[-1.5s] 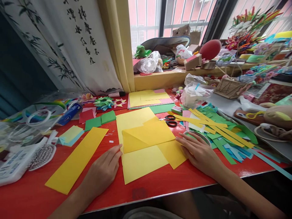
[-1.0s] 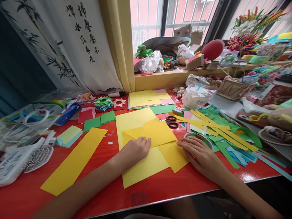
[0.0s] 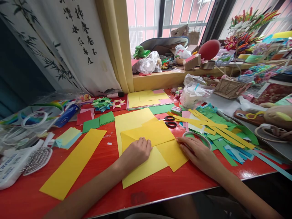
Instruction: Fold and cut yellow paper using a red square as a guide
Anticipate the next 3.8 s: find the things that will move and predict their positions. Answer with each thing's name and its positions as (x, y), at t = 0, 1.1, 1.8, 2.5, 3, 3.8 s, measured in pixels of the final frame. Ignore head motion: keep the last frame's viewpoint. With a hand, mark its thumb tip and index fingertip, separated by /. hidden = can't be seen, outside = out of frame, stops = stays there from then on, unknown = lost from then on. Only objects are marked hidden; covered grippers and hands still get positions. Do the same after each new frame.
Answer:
folded yellow paper sheet: (147, 134) (139, 148) (150, 170) (154, 174) (155, 176) (137, 153)
left hand: (149, 148)/(149, 143) (134, 128)/(137, 129) (134, 135)/(136, 137) (137, 135)/(138, 137) (136, 136)/(138, 138) (120, 123)/(122, 124)
right hand: (182, 146)/(177, 140) (147, 119)/(150, 122) (141, 131)/(139, 134) (142, 136)/(140, 139) stops

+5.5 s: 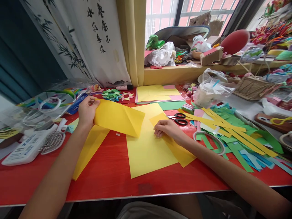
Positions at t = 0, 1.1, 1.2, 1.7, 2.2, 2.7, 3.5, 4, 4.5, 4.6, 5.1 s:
folded yellow paper sheet: (119, 117) (167, 169) (167, 170) (166, 169) (156, 158) (139, 140) (147, 159) (153, 173) (162, 173) stops
left hand: (101, 101)/(101, 101) (149, 129)/(147, 131) (149, 129)/(148, 131) (147, 128)/(148, 131) (137, 121)/(137, 124) (123, 111)/(123, 113) unknown
right hand: (155, 128)/(156, 131) (152, 129)/(149, 133) (151, 129)/(149, 134) (152, 131)/(149, 134) (152, 132)/(150, 136) (153, 130)/(152, 134) (157, 124)/(155, 126) (152, 125)/(149, 131) (151, 131)/(148, 134) (151, 131)/(148, 134) (152, 132)/(152, 137)

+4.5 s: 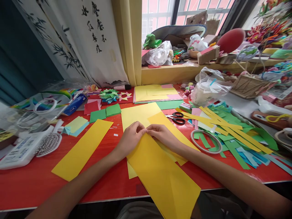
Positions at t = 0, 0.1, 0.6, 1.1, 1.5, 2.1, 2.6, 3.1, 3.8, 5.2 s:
folded yellow paper sheet: (160, 173) (160, 172) (160, 171) (151, 158) (140, 146) (121, 132) (107, 119) (158, 173) (162, 172) (139, 144)
left hand: (146, 129)/(145, 132) (146, 128)/(145, 132) (144, 126)/(144, 131) (135, 117)/(135, 121) (123, 110)/(123, 113) (101, 103)/(103, 106) (84, 93)/(84, 96) (142, 124)/(142, 127) (146, 130)/(143, 135) (122, 111)/(122, 115)

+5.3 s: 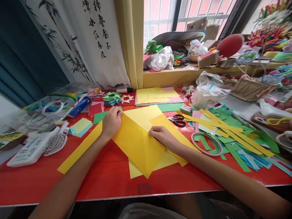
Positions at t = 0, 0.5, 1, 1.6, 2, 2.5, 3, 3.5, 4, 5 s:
folded yellow paper sheet: (137, 144) (125, 133) (105, 115) (156, 169) (162, 173) (163, 173) (153, 163) (140, 147) (130, 138) (112, 150)
left hand: (121, 112)/(122, 115) (103, 105)/(105, 106) (68, 92)/(77, 96) (141, 127)/(141, 131) (145, 132)/(145, 135) (144, 131)/(143, 135) (135, 123)/(135, 126) (123, 114)/(124, 116) (110, 109)/(113, 110) (108, 102)/(111, 107)
right hand: (151, 135)/(151, 138) (149, 136)/(150, 139) (148, 132)/(148, 135) (148, 129)/(147, 136) (148, 133)/(147, 138) (150, 134)/(148, 138) (150, 135)/(148, 138) (150, 134)/(148, 137) (150, 133)/(149, 136) (152, 129)/(150, 131)

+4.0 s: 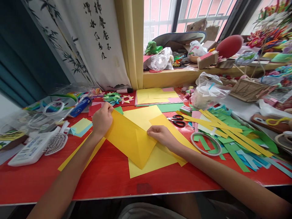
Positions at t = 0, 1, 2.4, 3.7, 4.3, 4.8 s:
folded yellow paper sheet: (130, 137) (112, 150) (166, 173) (164, 172) (143, 151) (123, 135)
left hand: (110, 109)/(113, 110) (108, 102)/(111, 108) (145, 131)/(145, 135) (143, 131)/(143, 135) (124, 117)/(127, 119) (103, 108)/(106, 108)

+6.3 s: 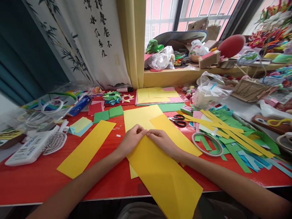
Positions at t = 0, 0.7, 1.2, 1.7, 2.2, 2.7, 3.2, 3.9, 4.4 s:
folded yellow paper sheet: (162, 173) (154, 163) (146, 153) (127, 137) (114, 123) (160, 174) (159, 174) (139, 147) (124, 135)
left hand: (147, 130)/(145, 134) (137, 121)/(136, 126) (128, 114)/(126, 119) (109, 105)/(108, 109) (86, 96)/(88, 99) (144, 128)/(142, 132) (143, 128)/(142, 133) (124, 113)/(122, 117) (108, 106)/(107, 109)
right hand: (148, 134)/(145, 140) (151, 136)/(152, 141) (151, 136)/(151, 141) (151, 137)/(151, 142) (150, 136)/(147, 140) (146, 133)/(143, 140) (149, 135)/(148, 141) stops

